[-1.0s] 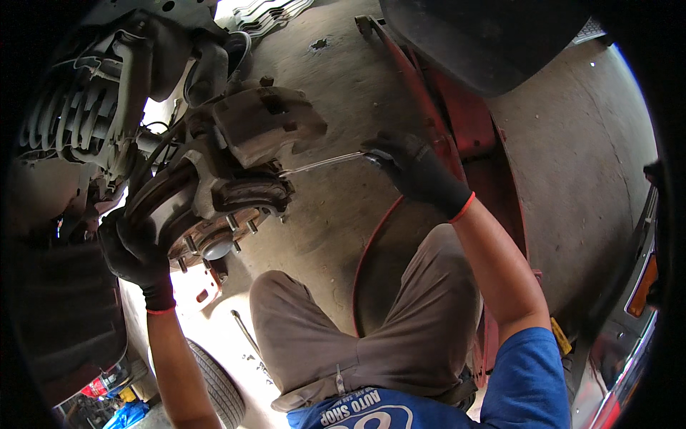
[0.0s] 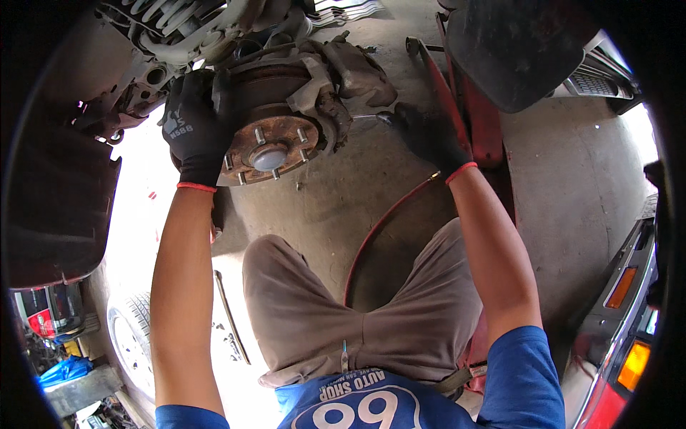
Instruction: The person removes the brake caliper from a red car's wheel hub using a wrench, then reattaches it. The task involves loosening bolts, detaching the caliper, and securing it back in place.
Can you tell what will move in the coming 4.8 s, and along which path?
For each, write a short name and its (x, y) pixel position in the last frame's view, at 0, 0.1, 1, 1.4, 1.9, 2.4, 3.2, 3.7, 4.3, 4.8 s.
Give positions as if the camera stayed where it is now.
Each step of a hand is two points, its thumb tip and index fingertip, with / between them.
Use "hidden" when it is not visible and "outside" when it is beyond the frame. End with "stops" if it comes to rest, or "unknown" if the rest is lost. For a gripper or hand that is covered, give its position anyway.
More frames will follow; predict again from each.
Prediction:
silver combination wrench: (370, 117) (373, 116) (375, 120) (378, 127) (363, 147) (387, 180) (351, 234) stops
worn dark brake pad: (336, 114) (336, 114) (336, 114) (336, 114) (336, 114) (342, 115) (352, 117) (388, 177) (280, 232) (256, 246)
left hand: (225, 78)/(210, 78) (228, 74)/(211, 76) (233, 72)/(214, 79) (233, 72)/(214, 78) (208, 102)/(197, 86) (227, 91)/(218, 82) (244, 77)/(222, 78) (236, 73)/(222, 68) (283, 256)/(291, 249) (261, 268)/(256, 258)
right hand: (388, 118)/(398, 111) (390, 118)/(398, 113) (388, 124)/(399, 123) (381, 131)/(390, 129) (370, 154)/(372, 148) (403, 196)/(405, 197) (358, 139)/(365, 129) (415, 200)/(409, 176) (324, 250)/(311, 231) (419, 226)/(421, 205)

